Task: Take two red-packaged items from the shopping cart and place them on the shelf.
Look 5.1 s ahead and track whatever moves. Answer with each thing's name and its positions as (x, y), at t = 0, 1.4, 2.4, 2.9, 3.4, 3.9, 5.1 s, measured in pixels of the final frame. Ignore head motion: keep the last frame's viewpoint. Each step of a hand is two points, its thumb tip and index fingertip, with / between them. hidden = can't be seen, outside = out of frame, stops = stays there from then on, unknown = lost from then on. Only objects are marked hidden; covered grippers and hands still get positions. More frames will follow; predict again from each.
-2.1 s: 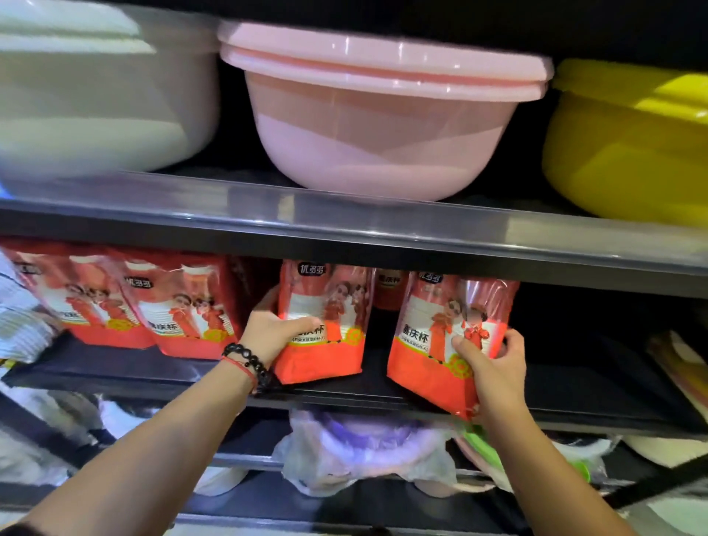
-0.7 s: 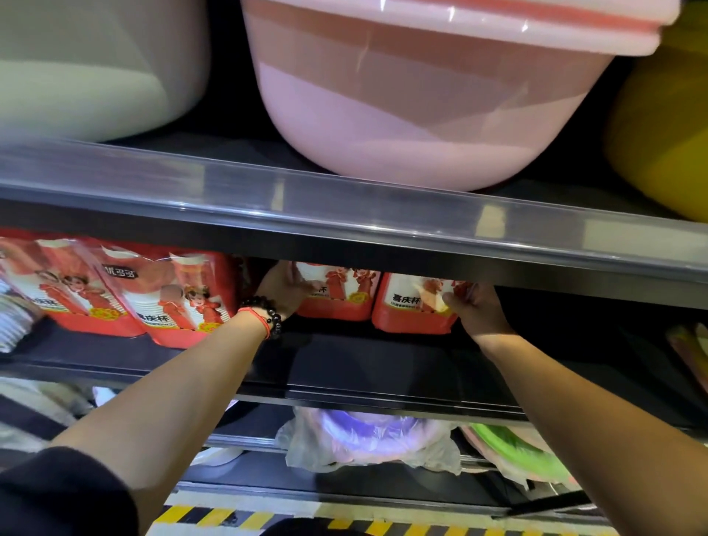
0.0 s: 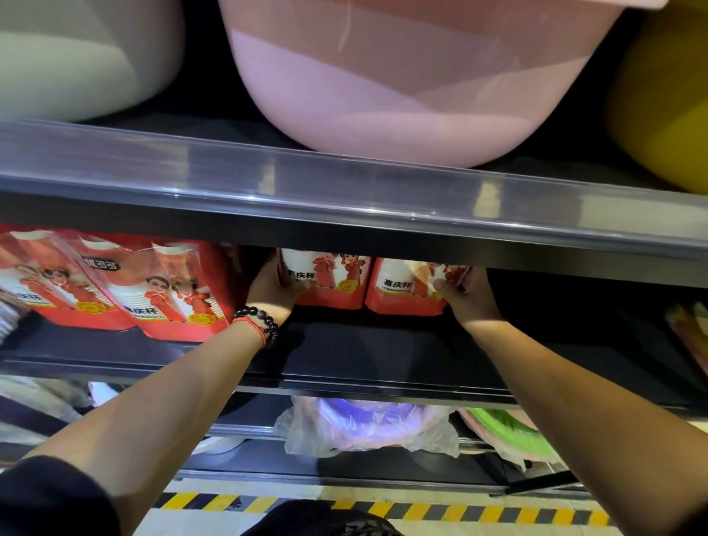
red pack of paper cups: (325, 276) (317, 264) stops
left hand: (306, 285)/(298, 275) (363, 357)/(370, 357) outside unknown
right hand: (434, 283)/(449, 268) (455, 361)/(448, 359) outside unknown

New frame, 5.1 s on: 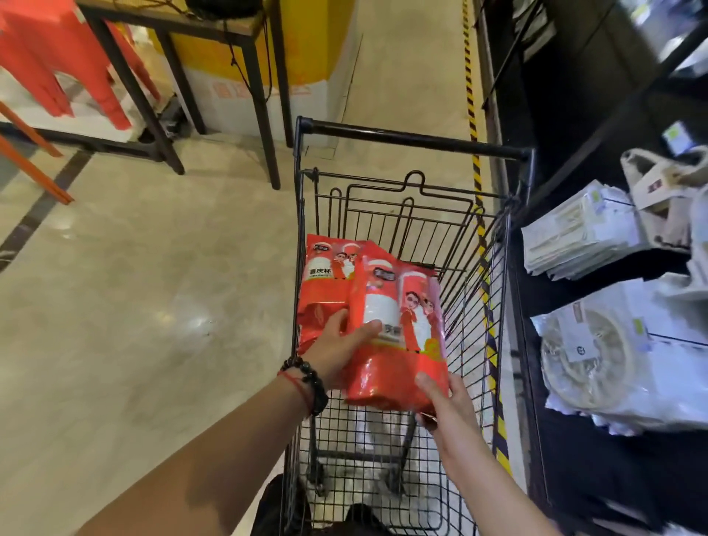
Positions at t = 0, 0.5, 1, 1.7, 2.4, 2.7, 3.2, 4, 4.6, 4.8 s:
red pack of paper cups: (396, 332) (294, 346) (240, 359) (246, 360) (421, 506) outside outside hidden hidden hidden
red pack of paper cups: (327, 276) (327, 276) (339, 290) (355, 333) outside outside hidden hidden hidden hidden
left hand: (385, 325)/(364, 313) (283, 350)/(280, 334) (205, 358)/(220, 347) (213, 363)/(226, 343) outside/(424, 486) outside unknown
right hand: (407, 376)/(420, 370) (367, 311)/(366, 319) (334, 285)/(350, 287) (338, 357)/(375, 338) outside outside unknown

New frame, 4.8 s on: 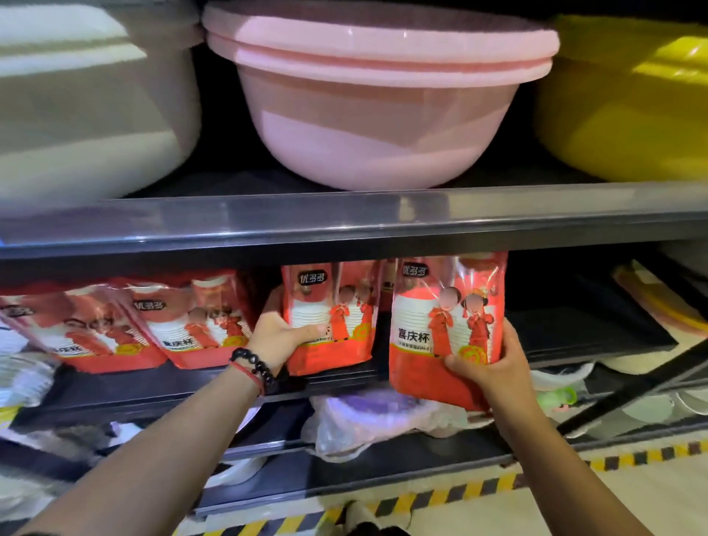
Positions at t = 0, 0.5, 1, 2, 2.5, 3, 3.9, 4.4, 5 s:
red pack of paper cups: (331, 315) (326, 306) (325, 304) (326, 304) (331, 300) (331, 300) (331, 300) hidden hidden
red pack of paper cups: (447, 326) (430, 302) (423, 295) (429, 294) (426, 293) (426, 293) hidden hidden hidden
left hand: (334, 330)/(314, 317) (318, 325)/(310, 325) (316, 320)/(305, 308) (330, 326)/(312, 319) (295, 379)/(287, 375) (277, 499)/(280, 505) outside unknown
right hand: (442, 367)/(472, 317) (425, 333)/(440, 305) (421, 322)/(422, 311) (423, 322)/(424, 309) (440, 354)/(439, 348) (360, 470)/(351, 474) outside unknown

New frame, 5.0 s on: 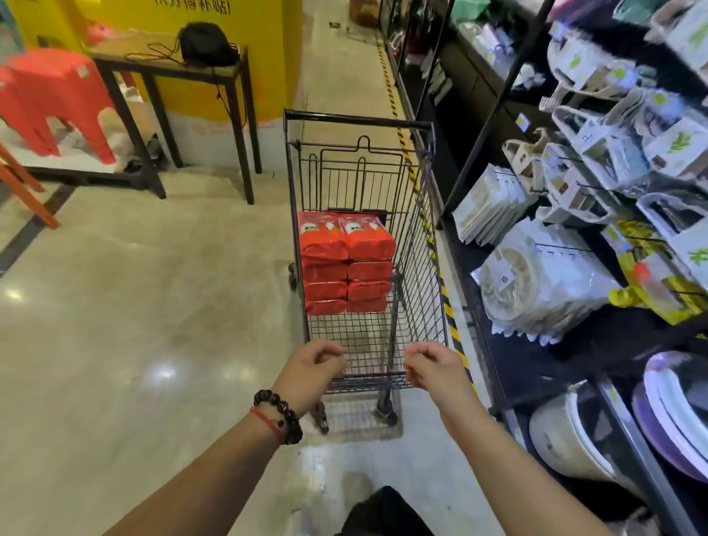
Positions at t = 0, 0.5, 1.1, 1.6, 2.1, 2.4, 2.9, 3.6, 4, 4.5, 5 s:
red pack of paper cups: (367, 236) (367, 236) (364, 236) (372, 232) (328, 215) (298, 220) (266, 241) (279, 235) (305, 232) (349, 280) (487, 428)
red pack of paper cups: (322, 236) (322, 236) (322, 236) (322, 236) (322, 236) (322, 236) (320, 231) (350, 222) (404, 224) (452, 323) outside
left hand: (343, 358)/(348, 353) (331, 271)/(334, 269) (335, 233)/(339, 228) (324, 234)/(327, 231) (326, 190)/(318, 200) (300, 195)/(295, 202) (262, 214)/(257, 218) (281, 203)/(268, 214) (312, 204)/(296, 212) (350, 262)/(346, 256) (499, 441)/(498, 402)
right hand: (408, 360)/(404, 356) (397, 264)/(393, 262) (375, 223)/(387, 236) (381, 222)/(382, 236) (341, 207)/(344, 214) (325, 204)/(323, 214) (322, 211)/(334, 231) (347, 213)/(358, 221) (402, 220)/(419, 218) (447, 324)/(462, 317) outside

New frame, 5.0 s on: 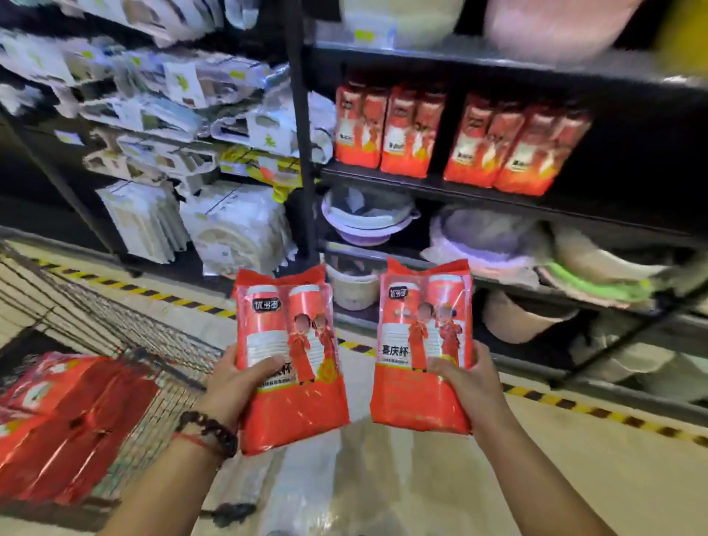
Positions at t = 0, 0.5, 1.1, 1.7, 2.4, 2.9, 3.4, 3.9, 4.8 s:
red pack of paper cups: (290, 358) (661, 343) (641, 212) (669, 156) (700, 145) (658, 147) (622, 133) (616, 132) (639, 140)
red pack of paper cups: (423, 346) outside outside outside outside outside (700, 147) (673, 140) (670, 155)
left hand: (284, 364)/(272, 340) (575, 353)/(518, 321) (585, 250)/(551, 238) (620, 187)/(589, 182) (647, 172)/(620, 166) (629, 165)/(609, 149) (596, 143)/(581, 126) (589, 140)/(576, 123) (603, 179)/(584, 175)
right hand: (427, 365)/(445, 346) outside (685, 281)/outside outside outside (701, 186)/outside (682, 171)/(703, 153) (663, 160)/(680, 142) (672, 179)/(684, 177)

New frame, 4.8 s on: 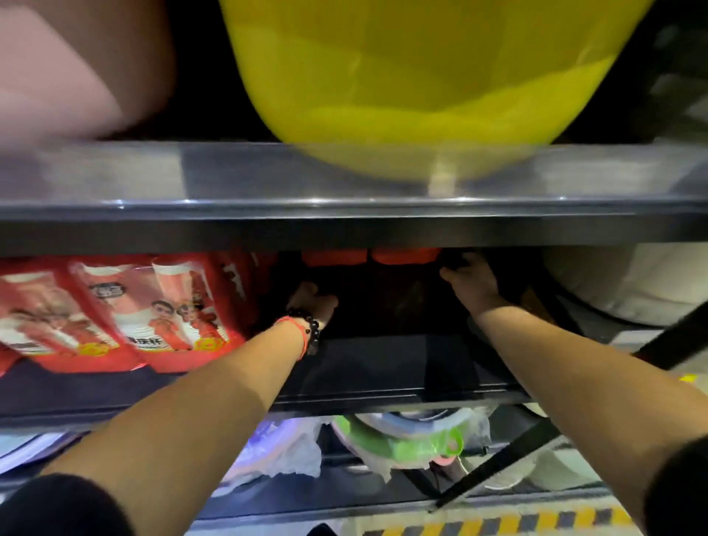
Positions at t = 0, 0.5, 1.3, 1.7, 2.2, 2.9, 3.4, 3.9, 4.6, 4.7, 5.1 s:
left hand: (335, 299)/(318, 288) (337, 394)/(334, 377) unknown
right hand: (437, 273)/(454, 262) (407, 364)/(398, 360) unknown

